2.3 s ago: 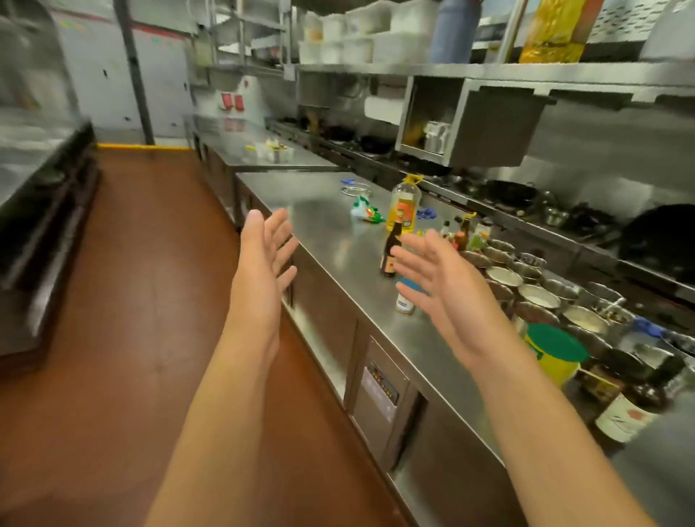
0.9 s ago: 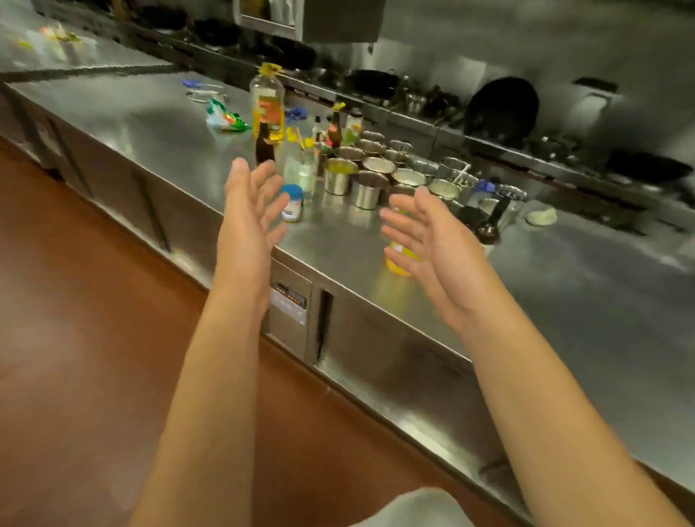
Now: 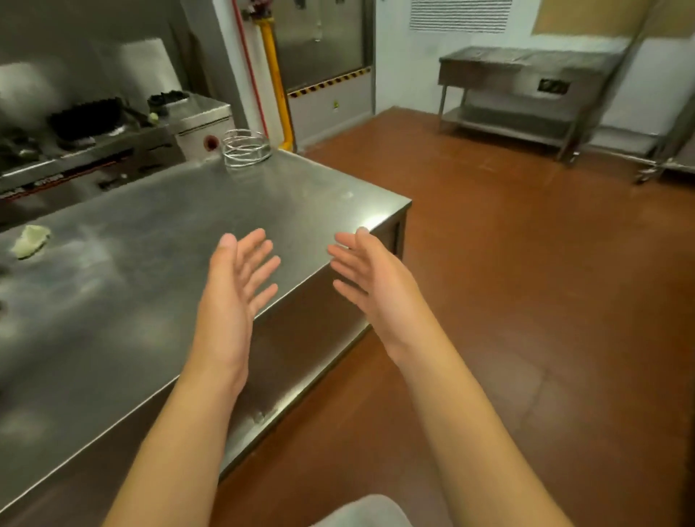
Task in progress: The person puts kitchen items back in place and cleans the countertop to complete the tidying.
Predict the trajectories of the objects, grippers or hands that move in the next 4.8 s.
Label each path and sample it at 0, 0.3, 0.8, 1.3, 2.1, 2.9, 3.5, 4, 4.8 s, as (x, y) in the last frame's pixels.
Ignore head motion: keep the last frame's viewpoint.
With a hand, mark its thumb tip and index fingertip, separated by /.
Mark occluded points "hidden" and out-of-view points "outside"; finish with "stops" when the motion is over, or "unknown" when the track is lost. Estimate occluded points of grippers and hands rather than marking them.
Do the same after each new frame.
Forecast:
left hand: (230, 238)/(269, 227) (367, 184)/(388, 186) (283, 162)/(308, 163) (88, 195)/(120, 192) outside unknown
right hand: (357, 230)/(335, 233) (476, 215)/(446, 216) (397, 185)/(377, 191) (193, 177)/(179, 190) outside unknown

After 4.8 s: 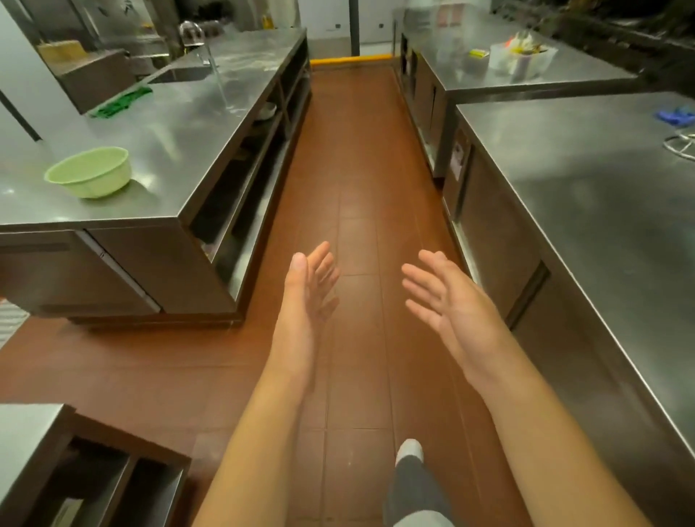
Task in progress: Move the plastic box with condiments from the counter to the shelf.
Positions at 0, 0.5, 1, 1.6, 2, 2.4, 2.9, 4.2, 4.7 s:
left hand: (304, 251)/(331, 239) (262, 120)/(273, 126) (300, 75)/(311, 86) (357, 34)/(365, 46) (352, 18)/(357, 27) (362, 26)/(369, 32) (403, 4)/(413, 12) (476, 16)/(479, 22) (493, 31)/(494, 41)
right hand: (432, 252)/(421, 244) (341, 115)/(331, 125) (361, 83)/(359, 91) (404, 48)/(402, 56) (392, 28)/(388, 37) (401, 31)/(399, 39) (432, 12)/(431, 18) (505, 16)/(505, 21) (513, 38)/(510, 49)

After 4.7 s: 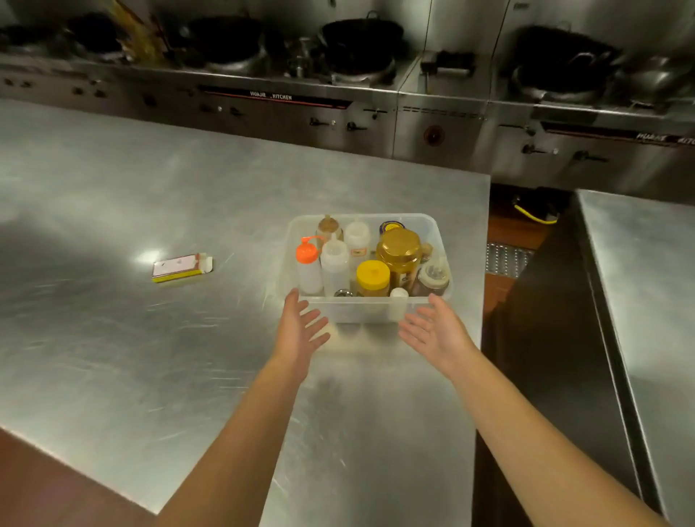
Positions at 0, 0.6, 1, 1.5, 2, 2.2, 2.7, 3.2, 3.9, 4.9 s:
clear plastic box of condiments: (365, 268) (365, 268) (365, 268) (365, 268) (365, 268) (365, 268) (365, 268) (365, 268) (365, 268) (368, 412)
left hand: (298, 289)/(313, 300) (290, 297)/(319, 308) (296, 298)/(334, 302) (296, 310)/(331, 312) (293, 358)/(331, 355) (289, 390)/(330, 381) (287, 487)/(336, 466) outside/(334, 526) (205, 456)/(243, 464) (233, 385)/(245, 418)
right hand: (425, 295)/(413, 309) (421, 296)/(397, 301) (419, 296)/(393, 302) (423, 307)/(396, 310) (433, 343)/(403, 346) (437, 367)/(406, 369) (459, 442)/(422, 441) (484, 487)/(437, 489) (501, 387)/(477, 390) (475, 376)/(462, 387)

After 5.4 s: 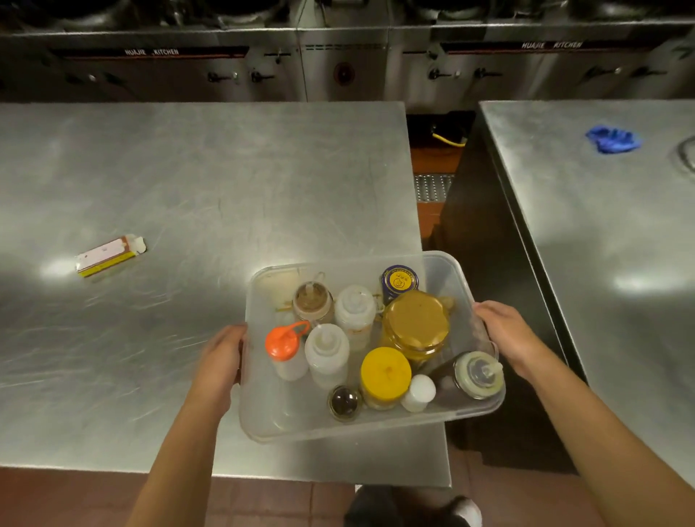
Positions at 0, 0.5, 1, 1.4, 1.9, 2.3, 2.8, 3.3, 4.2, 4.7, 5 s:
clear plastic box of condiments: (367, 346) (537, 423) outside outside outside hidden hidden hidden hidden hidden hidden
left hand: (249, 331)/(257, 337) (355, 320)/(352, 341) (625, 440)/(624, 455) outside outside outside unknown
right hand: (471, 304)/(460, 315) (636, 390)/(632, 405) outside outside unknown

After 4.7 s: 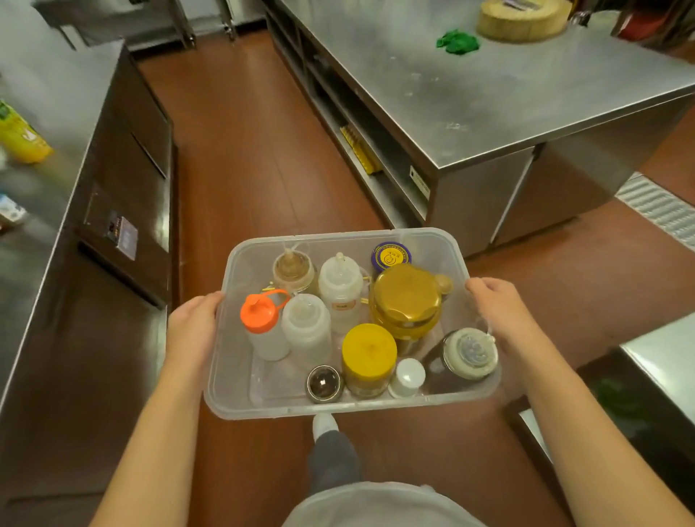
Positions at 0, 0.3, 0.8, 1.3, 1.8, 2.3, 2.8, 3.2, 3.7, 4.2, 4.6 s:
clear plastic box of condiments: (352, 324) (318, 282) (273, 226) (260, 172) (241, 132) (239, 95) (257, 72) (261, 53) (272, 45) (282, 38) (288, 40)
left hand: (226, 294)/(237, 300) (214, 250)/(222, 255) (188, 195)/(196, 200) (183, 158)/(192, 164) (171, 124)/(178, 135) (190, 82)/(194, 93) (212, 59)/(216, 70) (216, 43)/(219, 55) (237, 34)/(239, 45) (266, 18)/(263, 29) (277, 18)/(273, 28)
right hand: (468, 285)/(479, 296) (426, 251)/(434, 258) (365, 210)/(365, 216) (324, 147)/(324, 161) (293, 105)/(293, 117) (287, 79)/(282, 85) (298, 62)/(296, 70) (299, 43)/(296, 46) (309, 37)/(304, 37) (313, 36)/(310, 48) (315, 42)/(311, 53)

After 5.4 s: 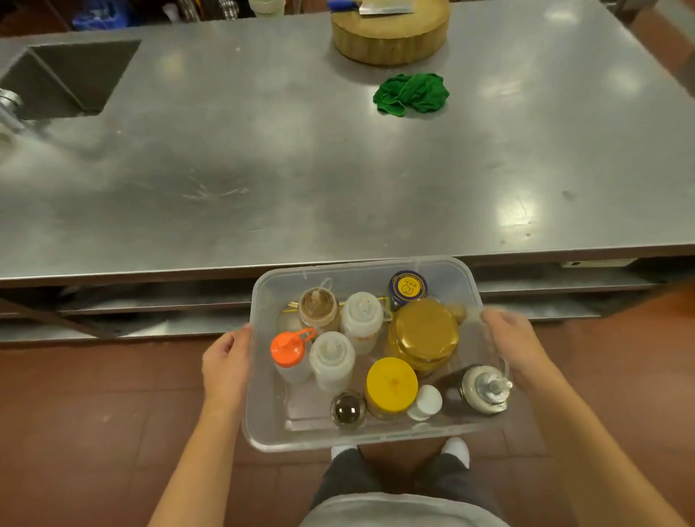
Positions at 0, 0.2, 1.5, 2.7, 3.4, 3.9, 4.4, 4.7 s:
clear plastic box of condiments: (372, 353) (353, 359) (361, 315) (358, 298) (360, 302) (360, 301) (360, 296) (360, 287)
left hand: (250, 326)/(262, 337) (237, 329)/(244, 352) (297, 295)/(299, 303) (294, 275)/(294, 280) (315, 326)/(303, 318) (316, 324)/(304, 317) (316, 317)/(305, 308) (317, 305)/(305, 297)
right hand: (481, 314)/(481, 329) (461, 323)/(456, 338) (418, 293)/(414, 304) (394, 320)/(410, 300) (398, 317)/(412, 308) (399, 319)/(412, 308) (398, 313)/(412, 301) (397, 301)/(411, 289)

